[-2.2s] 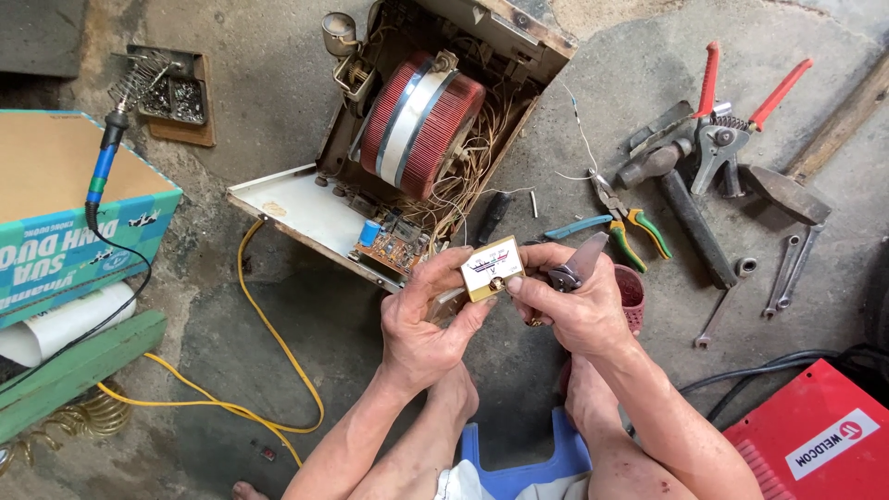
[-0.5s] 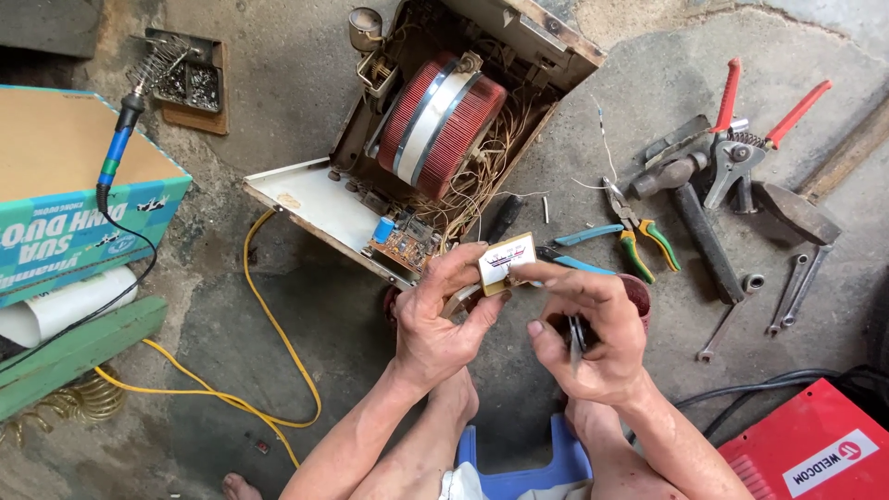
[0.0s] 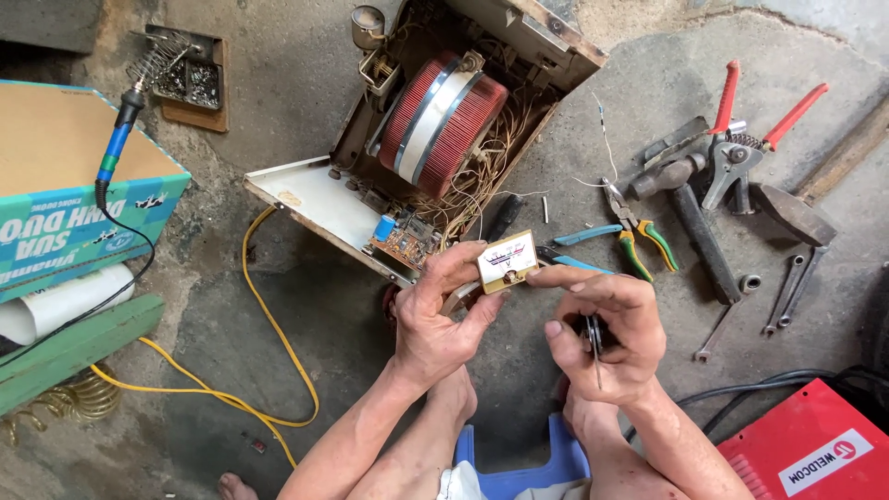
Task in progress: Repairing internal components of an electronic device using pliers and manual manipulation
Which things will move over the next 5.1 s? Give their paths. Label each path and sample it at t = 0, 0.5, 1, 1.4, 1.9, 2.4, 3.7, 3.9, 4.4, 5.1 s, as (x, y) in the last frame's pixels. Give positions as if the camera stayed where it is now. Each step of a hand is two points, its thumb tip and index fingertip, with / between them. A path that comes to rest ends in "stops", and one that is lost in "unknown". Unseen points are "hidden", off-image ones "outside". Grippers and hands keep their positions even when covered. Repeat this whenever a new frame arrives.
small analog panel meter with white dial: (507, 261) (506, 262) (510, 264) (510, 266) (513, 268) (512, 270) (526, 279) (527, 278) (522, 278) (519, 277)
folding knife with dark handle: (594, 337) (559, 341) (565, 332) (576, 326) (576, 331) (584, 328) (590, 318) (590, 320) (589, 326) (597, 318)
clear plastic meter cover: (463, 296) (462, 296) (469, 299) (477, 307) (478, 314) (477, 314) (475, 312) (475, 310) (472, 304) (470, 305)
left hand: (503, 291)/(479, 244) (503, 291)/(482, 247) (499, 295)/(485, 251) (499, 293)/(494, 247) (500, 292)/(503, 254) (503, 294)/(500, 253) (511, 309)/(519, 273) (511, 307)/(516, 273) (511, 312)/(504, 249) (505, 314)/(504, 253)
right hand: (548, 322)/(574, 294) (525, 311)/(543, 293) (538, 299)/(555, 280) (543, 303)/(564, 277) (541, 313)/(567, 287) (547, 305)/(579, 286) (537, 307)/(589, 273) (536, 308)/(590, 275) (558, 307)/(579, 281) (564, 307)/(598, 273)

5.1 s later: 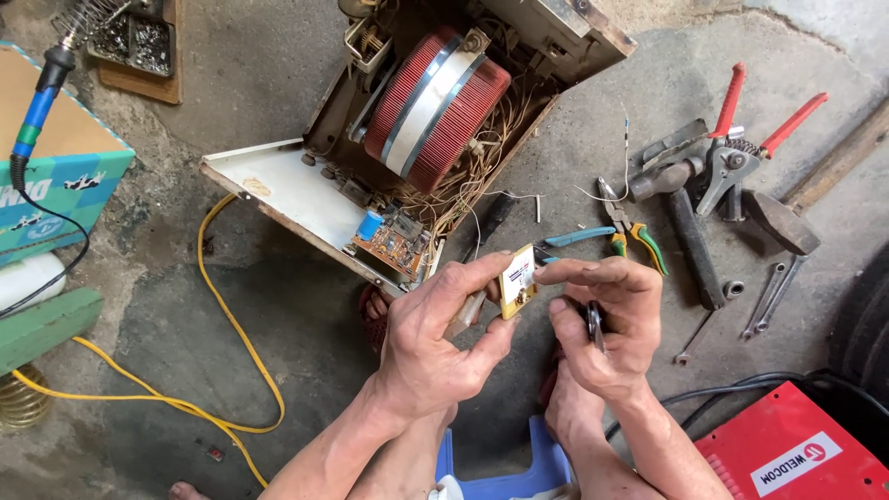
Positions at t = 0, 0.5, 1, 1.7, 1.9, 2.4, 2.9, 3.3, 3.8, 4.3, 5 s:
small analog panel meter with white dial: (517, 281) (517, 278) (515, 279) (488, 265) (496, 246) (495, 245) (498, 229) (492, 242) (488, 246) (487, 244) (489, 237)
folding knife with dark handle: (594, 324) (583, 332) (597, 305) (558, 305) (505, 317) (506, 295) stops
clear plastic meter cover: (467, 312) (465, 311) (458, 301) (427, 298) (434, 289) (454, 287) (457, 288) (445, 261) (435, 250) (445, 246) (448, 265)
left hand: (503, 321)/(507, 257) (499, 322)/(502, 261) (494, 324)/(495, 260) (472, 302)/(454, 244) (485, 295)/(460, 234) (505, 288)/(456, 247) (494, 288)/(464, 241) (479, 270)/(475, 205) (471, 245)/(467, 213) (483, 258)/(475, 203) (490, 296)/(476, 189)
right hand: (559, 311)/(598, 278) (550, 319)/(580, 290) (553, 300)/(577, 275) (524, 311)/(525, 281) (509, 337)/(505, 310) (528, 283)/(530, 220) (515, 292)/(527, 198) (516, 298)/(507, 214) (516, 292)/(499, 217) (510, 295)/(498, 215) (512, 292)/(505, 208)

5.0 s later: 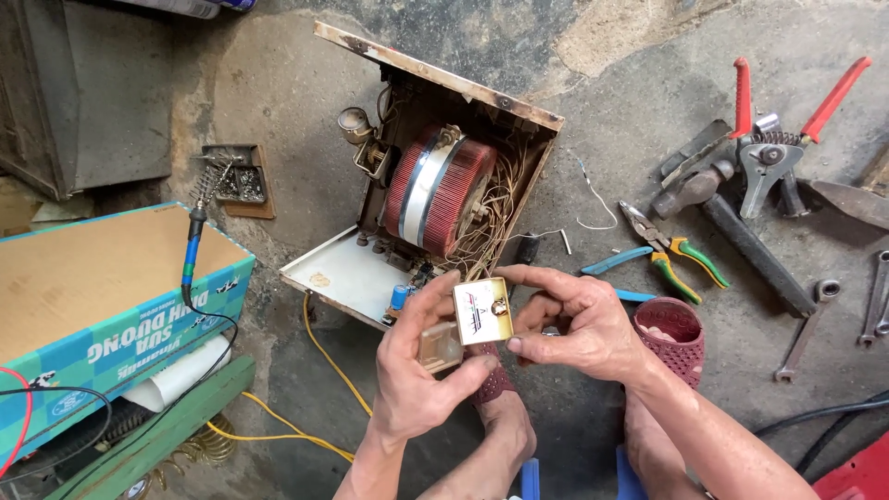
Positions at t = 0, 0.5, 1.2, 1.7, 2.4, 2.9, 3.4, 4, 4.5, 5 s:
small analog panel meter with white dial: (482, 310) (488, 315) (498, 319) (498, 318) (478, 318) (489, 313) (491, 312) (489, 315) (485, 302) (470, 291)
clear plastic meter cover: (440, 347) (448, 356) hidden hidden (429, 347) (439, 341) (446, 342) (445, 346) (434, 333) (438, 327)
left hand: (487, 366)/(454, 276) (483, 347)/(464, 300) (488, 348)/(483, 316) (489, 349)/(485, 318) (479, 359)/(448, 283) (488, 360)/(462, 286) (490, 354)/(471, 287) (487, 353)/(475, 319) (474, 337)/(452, 285) (476, 332)/(458, 272)
right hand: (519, 352)/(500, 275) (510, 344)/(506, 281) (509, 339)/(517, 289) (507, 338)/(516, 288) (510, 350)/(497, 279) (511, 355)/(499, 276) (512, 353)/(504, 278) (510, 356)/(508, 285) (486, 338)/(518, 281) (473, 316)/(505, 288)

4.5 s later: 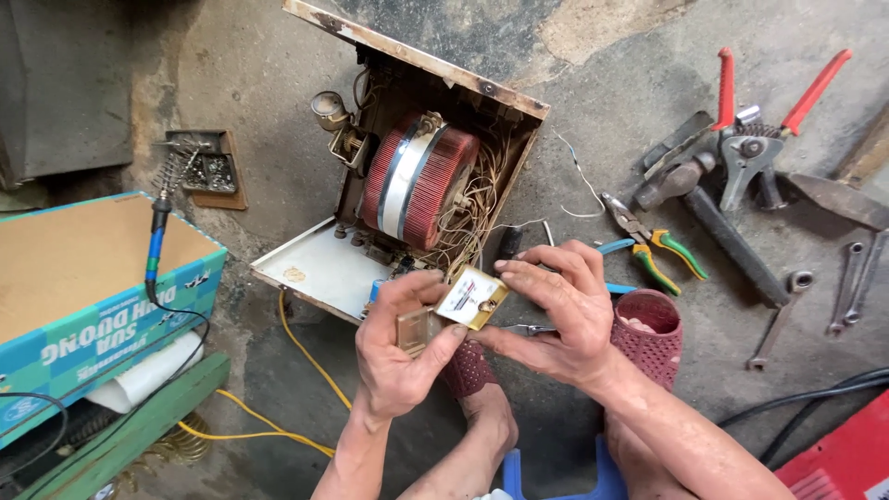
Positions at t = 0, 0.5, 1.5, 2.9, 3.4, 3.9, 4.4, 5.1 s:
small analog panel meter with white dial: (471, 297) (455, 285) (471, 291) (457, 297) (464, 309) (469, 312) stops
clear plastic meter cover: (418, 329) (422, 324) (444, 326) (503, 324) (496, 331) hidden hidden hidden
left hand: (459, 333)/(436, 279) (461, 328)/(443, 266) (472, 327)/(451, 264) (439, 322)/(454, 272) (472, 351)/(472, 277) stops
right hand: (472, 334)/(504, 275) (458, 311)/(491, 282) (457, 334)/(453, 338) (522, 329)/(535, 325) (497, 314)/(496, 297) (483, 313)/(484, 312) (477, 299)/(477, 302) (475, 300)/(474, 297)

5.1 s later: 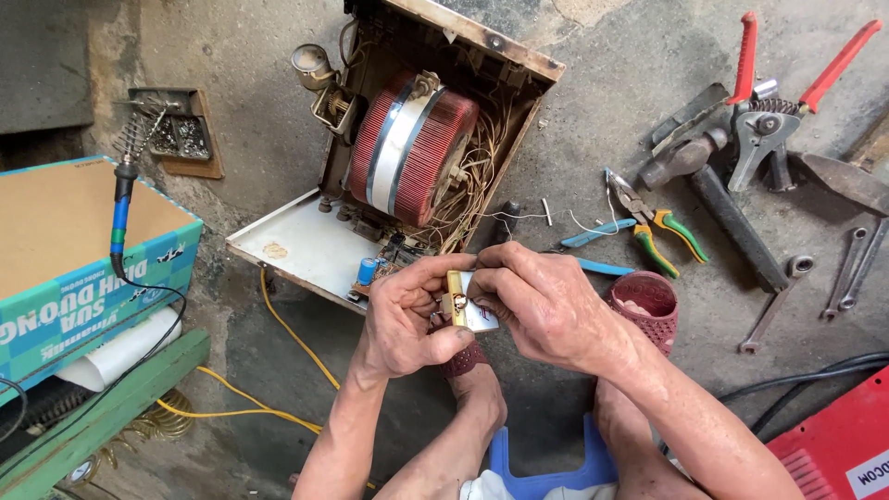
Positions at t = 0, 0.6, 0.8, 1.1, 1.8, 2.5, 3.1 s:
left hand: (469, 340)/(471, 263) (445, 328)/(462, 257) (446, 330)/(461, 257) (454, 338)/(463, 260) (475, 342)/(470, 263) (483, 332)/(466, 270) (492, 326)/(469, 292)
right hand: (476, 289)/(474, 285) (492, 291)/(486, 276) (493, 295)/(488, 268) (496, 298)/(491, 269) (503, 291)/(499, 267) (493, 304)/(504, 256) (482, 308)/(493, 270)

